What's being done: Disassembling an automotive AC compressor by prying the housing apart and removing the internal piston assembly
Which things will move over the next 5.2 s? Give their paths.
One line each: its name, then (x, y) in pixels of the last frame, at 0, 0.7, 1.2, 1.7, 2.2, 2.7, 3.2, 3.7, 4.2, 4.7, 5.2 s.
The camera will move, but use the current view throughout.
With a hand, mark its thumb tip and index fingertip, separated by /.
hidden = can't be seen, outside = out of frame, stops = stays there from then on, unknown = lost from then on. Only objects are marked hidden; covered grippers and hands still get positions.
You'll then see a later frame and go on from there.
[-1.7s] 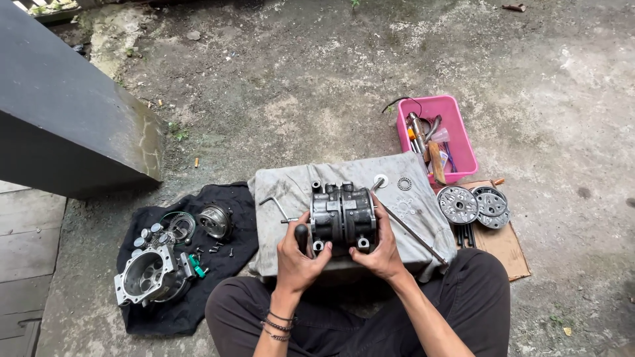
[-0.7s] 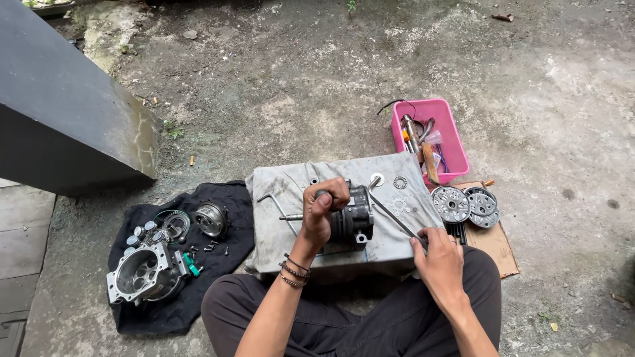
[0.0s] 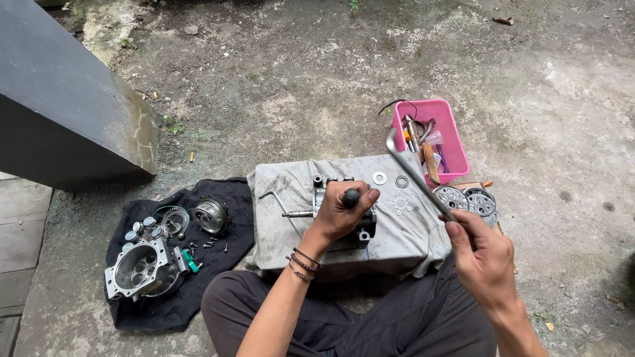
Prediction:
black-handled screwdriver: (350, 198) (350, 197) (350, 197) (347, 197) (346, 197) (346, 194) (338, 196) (313, 192) (300, 187) (256, 193) (260, 216)
large L-shaped socket wrench: (425, 188) (404, 219) (406, 218) (408, 216) (409, 215) (406, 218) (408, 226) (409, 234) (419, 235) (420, 234) (397, 219)
left hand: (377, 194)/(360, 213) (377, 198)/(367, 210) (374, 200)/(370, 208) (372, 198)/(358, 213) (371, 199)/(351, 212) (371, 198)/(356, 211) (361, 198)/(344, 214) (331, 189)/(323, 205) (320, 184)/(314, 200) (262, 177)/(263, 187) (259, 207)/(259, 202)
right hand: (446, 227)/(442, 214) (435, 248)/(432, 230) (439, 249)/(438, 230) (439, 250)/(439, 234) (440, 251)/(441, 235) (437, 254)/(438, 236) (434, 263)/(435, 248) (434, 271)/(434, 259) (443, 274)/(443, 262) (437, 264)/(441, 259) (410, 239)/(415, 229)

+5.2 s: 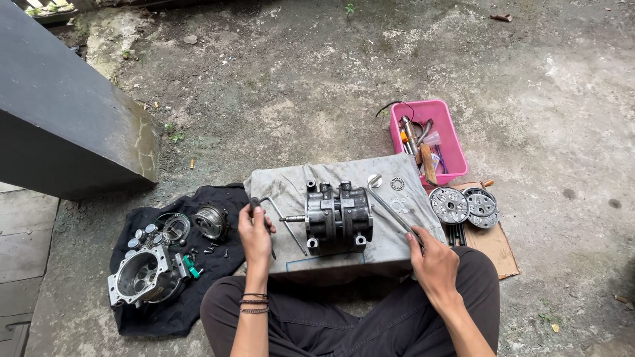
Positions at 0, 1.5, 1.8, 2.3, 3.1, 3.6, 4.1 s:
large L-shaped socket wrench: (397, 218) (370, 212) (253, 236) (269, 223) (280, 217) (291, 201) (291, 201)
left hand: (259, 209)/(259, 204) (272, 216)/(259, 205) (263, 228)/(256, 215) (285, 231)/(272, 217) (293, 234)/(286, 225) (320, 216)/(310, 210) (322, 219)/(316, 212)
right hand: (410, 237)/(415, 228) (381, 254)/(376, 235) (287, 267)/(283, 250) (288, 256)/(287, 239) (354, 266)/(350, 259) (359, 208)/(363, 200) (364, 211)/(365, 201)

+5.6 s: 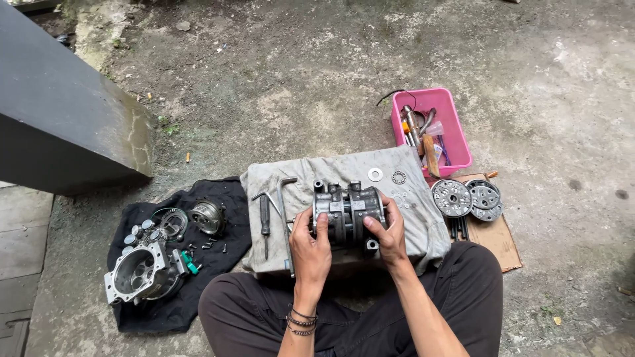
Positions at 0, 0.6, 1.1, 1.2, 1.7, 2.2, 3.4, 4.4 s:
compressor housing half with five open bores: (329, 214) (333, 214) (334, 212) (334, 212) (333, 215) (332, 213) (351, 199) (369, 212)
compressor housing half with pistons and shaft: (367, 212) (371, 212) (371, 210) (372, 210) (377, 212) (376, 210) (379, 206) (375, 244)
left hand: (324, 214)/(322, 207) (345, 244)/(325, 182) (339, 236)/(331, 182) (338, 236)/(329, 186) (338, 238)/(327, 192) (334, 238)/(326, 191) (360, 225)/(347, 170) (384, 219)/(370, 177)
right hand: (363, 222)/(370, 207) (371, 234)/(382, 182) (374, 234)/(378, 178) (376, 235)/(379, 179) (378, 236)/(380, 181) (378, 235)/(381, 180) (392, 199)/(385, 177) (399, 203)/(386, 192)

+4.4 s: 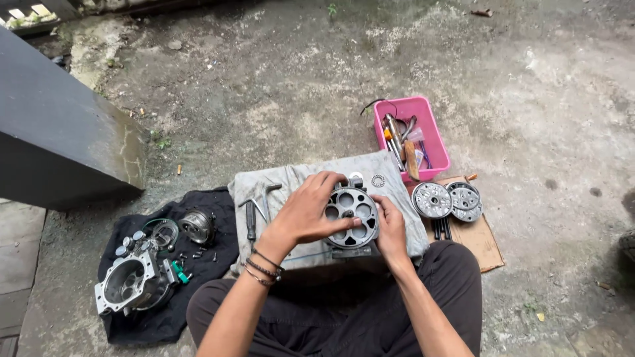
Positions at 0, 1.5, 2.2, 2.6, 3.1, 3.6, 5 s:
compressor housing half with five open bores: (349, 217) (355, 211) (355, 202) (355, 201) (357, 191) (357, 181) (296, 187)
compressor housing half with pistons and shaft: (355, 248) hidden hidden hidden (348, 239) (348, 239) (349, 211)
left hand: (359, 222)/(347, 183) (327, 203)/(331, 178) (323, 194)/(327, 165) (328, 193)/(330, 164) (338, 183)/(333, 154) (345, 175)/(334, 145) (276, 179)/(295, 167)
right hand: (379, 208)/(367, 198) (386, 205)/(375, 192) (389, 191)/(379, 177) (389, 190)/(372, 183) (390, 182)/(374, 173) (392, 172)/(375, 161) (341, 234)/(363, 195)

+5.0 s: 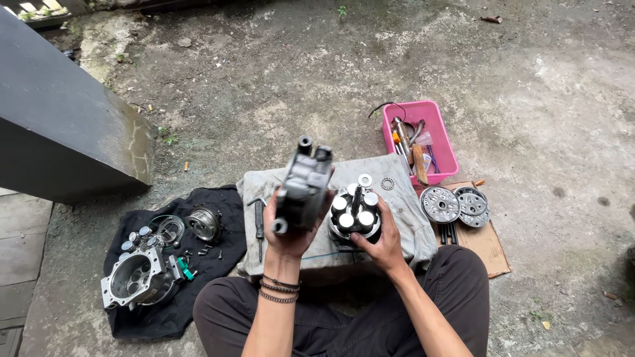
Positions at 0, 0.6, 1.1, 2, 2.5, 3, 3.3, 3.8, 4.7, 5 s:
compressor housing half with five open bores: (303, 188) (279, 213) (281, 202) (285, 208) (294, 209) (291, 212) (289, 211) (296, 209) (291, 215) (291, 218)
left hand: (282, 180)/(302, 168) (278, 201)/(305, 178) (263, 201)/(292, 180) (275, 203)/(312, 185) (270, 204)/(318, 187) (272, 209)/(317, 192) (274, 206)/(316, 192) (274, 211)/(314, 195) (283, 212)/(317, 198) (284, 210)/(320, 197)

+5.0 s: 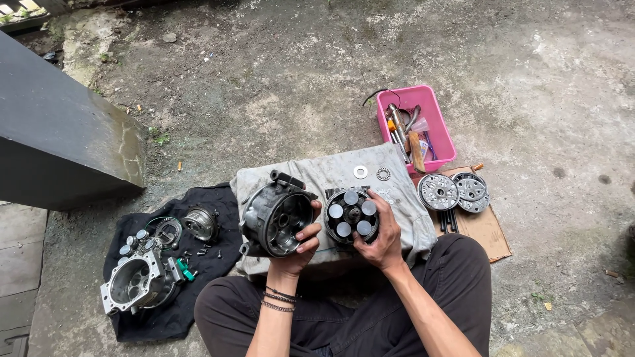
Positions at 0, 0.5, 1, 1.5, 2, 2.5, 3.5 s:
compressor housing half with five open bores: (280, 217) (292, 206) (292, 207) (282, 211) (278, 205) (279, 200) (293, 196)
left hand: (272, 210)/(309, 194) (268, 208)/(271, 192) (270, 204)/(284, 204) (271, 208)/(304, 193) (255, 201)/(272, 203) (262, 202)/(252, 186) (310, 203)/(299, 177)

